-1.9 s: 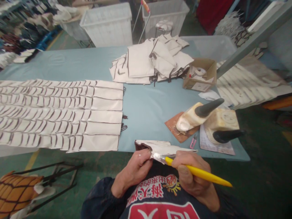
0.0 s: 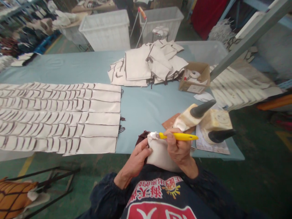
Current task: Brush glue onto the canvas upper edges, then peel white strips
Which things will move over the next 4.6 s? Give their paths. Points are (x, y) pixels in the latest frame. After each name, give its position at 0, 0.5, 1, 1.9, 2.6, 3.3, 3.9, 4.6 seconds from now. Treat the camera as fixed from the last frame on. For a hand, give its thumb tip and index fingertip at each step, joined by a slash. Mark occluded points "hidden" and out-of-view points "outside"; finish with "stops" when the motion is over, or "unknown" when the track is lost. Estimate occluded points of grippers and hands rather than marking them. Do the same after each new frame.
yellow-handled glue brush: (174, 136) (173, 144) (168, 145) (174, 144) (190, 137) (192, 149) (184, 146) (185, 143)
cream canvas pouch with brown lining: (162, 152) (163, 149) (161, 147) (161, 147) (159, 150) (153, 133) (153, 135) (152, 135)
left hand: (155, 149)/(159, 137) (151, 145)/(156, 137) (152, 144)/(157, 137) (150, 146)/(156, 137) (147, 149)/(154, 152) (149, 150)/(159, 147) (150, 152)/(159, 150) (150, 153)/(158, 156)
right hand: (170, 134)/(165, 137) (167, 142)/(163, 144) (163, 141)/(158, 144) (172, 141)/(165, 144) (189, 134)/(181, 136) (190, 139)/(182, 148) (186, 136)/(179, 145) (187, 134)/(181, 142)

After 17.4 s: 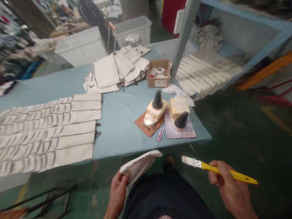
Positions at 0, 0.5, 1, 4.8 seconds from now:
yellow-handled glue brush: (218, 170) (166, 174) (126, 156) (141, 125)
cream canvas pouch with brown lining: (138, 166) (122, 167) (97, 168) hidden
left hand: (129, 172)/(130, 169) (113, 174)/(123, 166) (84, 175)/(95, 168) unknown
right hand: (215, 160)/(208, 165) (167, 162)/(165, 167) (126, 147)/(131, 151) (138, 124)/(140, 124)

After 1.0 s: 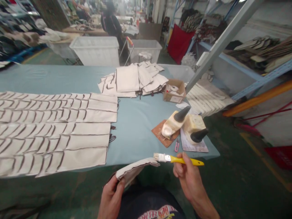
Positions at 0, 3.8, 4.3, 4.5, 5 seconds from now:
yellow-handled glue brush: (179, 160) (170, 132) (178, 135) (179, 134) (182, 142)
cream canvas pouch with brown lining: (135, 171) hidden hidden hidden (148, 136)
right hand: (185, 150)/(178, 156) (167, 131)/(167, 132) (176, 136)/(173, 135) (181, 132)/(177, 133) (183, 139)/(183, 141)

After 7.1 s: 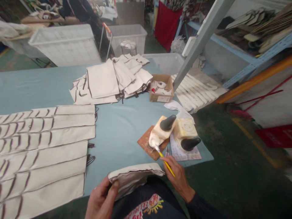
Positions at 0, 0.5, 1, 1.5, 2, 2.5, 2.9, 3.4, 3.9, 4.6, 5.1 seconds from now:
yellow-handled glue brush: (164, 161) (171, 164) (161, 180) (139, 195) (148, 188) (159, 194) (160, 195) (152, 181) (150, 173) (155, 181) hidden
cream canvas pouch with brown lining: (133, 178) (128, 183) (109, 169) (111, 174) (111, 175) (117, 173) (117, 172) (120, 170) (117, 174) (119, 192) (106, 214)
left hand: (120, 180)/(124, 175) (105, 188)/(116, 182) (97, 201)/(110, 199) (99, 199)/(101, 214) (105, 200)/(105, 217) (113, 198)/(118, 213) (115, 196)/(123, 201) (119, 196)/(128, 198) (116, 197)/(117, 213) (110, 195)/(120, 188) (100, 213)/(115, 194)
right hand: (164, 162)/(159, 157) (169, 167)/(166, 163) (159, 165)/(160, 173) (131, 180)/(135, 189) (143, 180)/(145, 188) (152, 185)/(155, 192) (149, 185)/(154, 195) (141, 169)/(152, 182) (142, 161)/(149, 174) (151, 168)/(154, 183) unknown

